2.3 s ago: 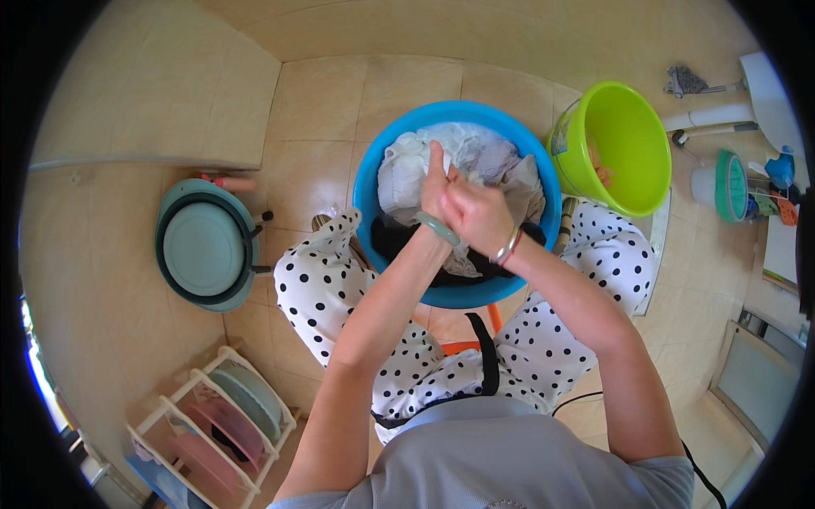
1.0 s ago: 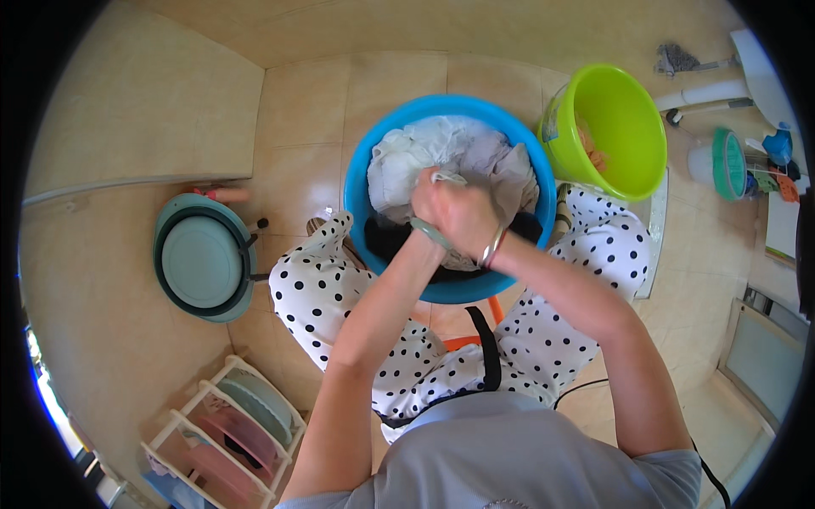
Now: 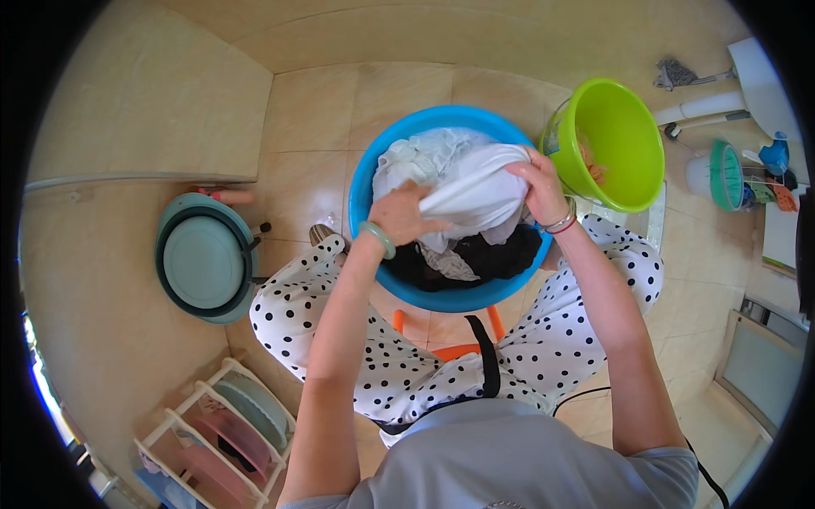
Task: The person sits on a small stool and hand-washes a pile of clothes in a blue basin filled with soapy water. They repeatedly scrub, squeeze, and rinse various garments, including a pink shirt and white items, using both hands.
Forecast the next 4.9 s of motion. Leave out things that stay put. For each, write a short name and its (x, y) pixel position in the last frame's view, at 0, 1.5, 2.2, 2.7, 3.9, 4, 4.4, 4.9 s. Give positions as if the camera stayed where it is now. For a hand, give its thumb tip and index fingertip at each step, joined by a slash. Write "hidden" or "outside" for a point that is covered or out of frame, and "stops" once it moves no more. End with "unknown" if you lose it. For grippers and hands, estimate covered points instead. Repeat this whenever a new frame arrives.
white garment with dark label: (474, 193) (463, 216) (472, 205) (464, 203) (445, 186) (453, 185) (474, 197) (470, 218)
left hand: (436, 199)/(421, 175) (448, 189)/(461, 189) (440, 183)/(445, 196) (438, 188)/(443, 198) (412, 173)/(410, 164) (416, 181)/(413, 167) (439, 160)/(456, 157) (445, 176)/(462, 186)
right hand: (506, 164)/(498, 158) (451, 179)/(459, 187) (440, 200)/(445, 201) (429, 213)/(435, 212) (494, 184)/(494, 176) (497, 178)/(496, 171) (434, 240)/(425, 221) (460, 178)/(465, 184)

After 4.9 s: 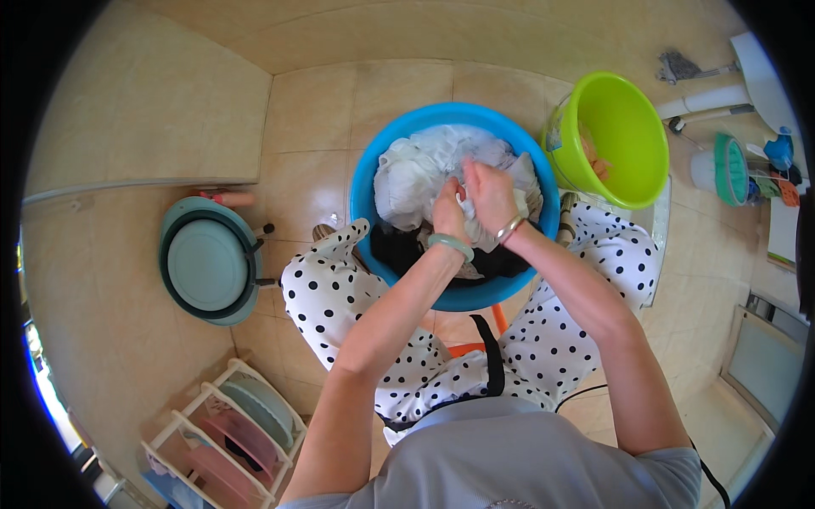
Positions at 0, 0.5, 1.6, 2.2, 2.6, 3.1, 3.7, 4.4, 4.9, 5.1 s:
white garment with dark label: (471, 216) (468, 200) (461, 197) (479, 196) (477, 194) (477, 216) (466, 207) (466, 198) (465, 230) (469, 227)
left hand: (446, 175)/(462, 184) (413, 162)/(447, 156) (421, 163)/(429, 165) (455, 179)/(463, 176) (445, 165)/(454, 166) (466, 172)/(470, 167) (454, 189)/(467, 187) (425, 165)/(443, 166) (438, 184)/(438, 190) (446, 196)/(443, 198)
right hand: (460, 176)/(465, 183) (480, 156)/(475, 162) (489, 184)/(490, 164) (508, 153)/(504, 159) (509, 149)/(502, 156) (466, 157)/(472, 165) (453, 175)/(456, 176) (471, 150)/(465, 165) (451, 184)/(455, 181) (465, 181)/(466, 177)

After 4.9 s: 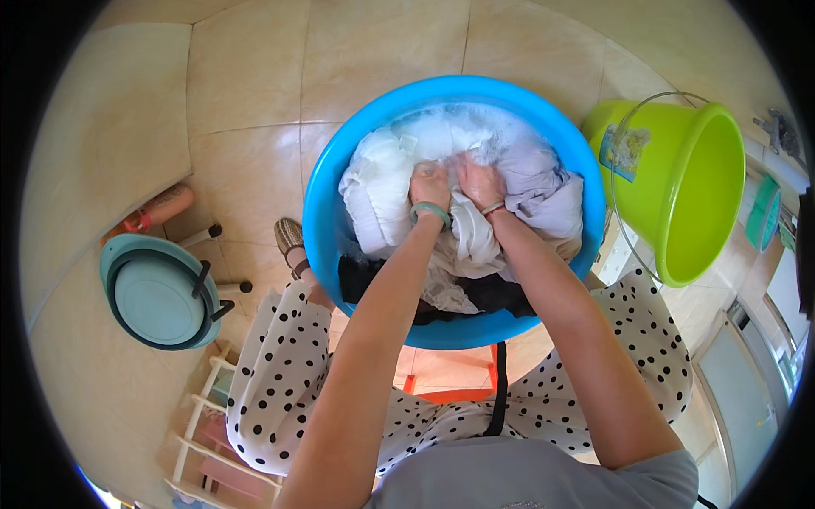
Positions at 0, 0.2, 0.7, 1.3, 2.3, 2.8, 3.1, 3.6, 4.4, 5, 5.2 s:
white garment with dark label: (469, 232) (472, 220) (486, 226) (442, 228) (447, 222) (442, 225) (468, 227) (458, 219) (441, 221) (438, 231) (495, 236)
left hand: (438, 162)/(437, 167) (445, 173)/(440, 172) (470, 186)/(485, 181) (453, 197)/(464, 211) (462, 217)/(473, 206) (460, 210)/(483, 200) (437, 220)/(463, 204) (457, 214)/(476, 206) (473, 211)/(485, 209) (454, 210)/(480, 216) (455, 196)/(491, 199)
right hand: (457, 166)/(462, 160) (475, 158)/(476, 150) (474, 157)/(479, 169) (446, 226)/(455, 227) (435, 241)/(444, 245) (460, 209)/(471, 210) (439, 250)/(447, 250) (438, 248)/(444, 247) (452, 232)/(459, 231) (454, 221)/(458, 226) (533, 170)/(525, 187)

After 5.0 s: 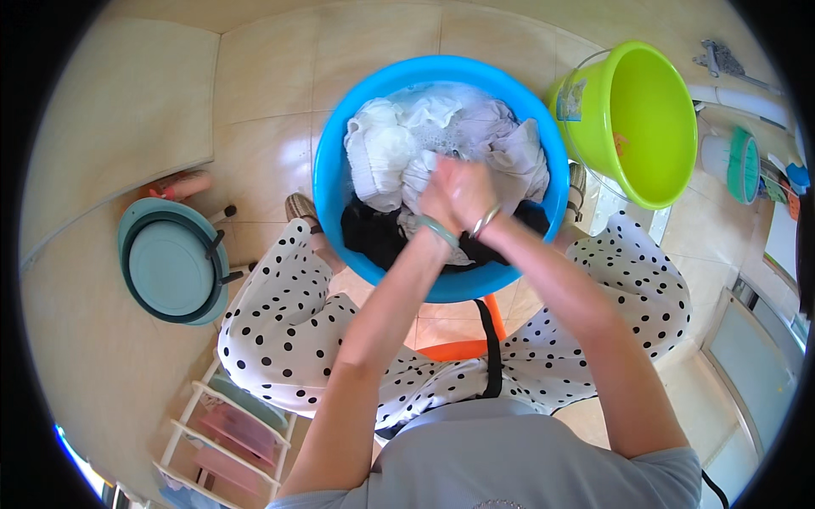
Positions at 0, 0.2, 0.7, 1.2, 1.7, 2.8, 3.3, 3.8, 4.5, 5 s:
white garment with dark label: (425, 181) (473, 179) (490, 223) (487, 212) (496, 215) (494, 211) (486, 208) (466, 188) (467, 200) (462, 207)
left hand: (439, 165)/(460, 168) (437, 148)/(468, 151) (448, 184)/(457, 194) (473, 196)/(472, 190) (464, 181)/(471, 186) (482, 144)/(503, 140) (475, 149)/(490, 145) (405, 116)/(456, 124) (434, 136)/(453, 146) (414, 131)/(433, 144)
right hand: (436, 166)/(442, 176) (493, 114)/(493, 136) (561, 179)/(545, 189) (547, 176)/(536, 176) (549, 170)/(540, 174) (486, 118)/(496, 123) (478, 125)/(485, 119) (492, 118)/(476, 124) (509, 167)/(504, 177) (501, 185)/(503, 190)

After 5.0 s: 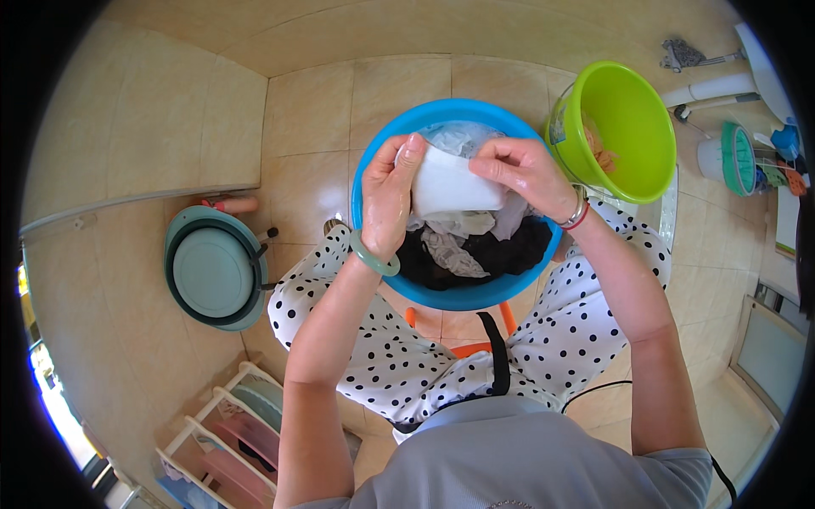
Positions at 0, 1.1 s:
left hand: (415, 138)/(429, 148) (425, 140)/(445, 148)
right hand: (474, 168)/(480, 176) (481, 164)/(478, 159)

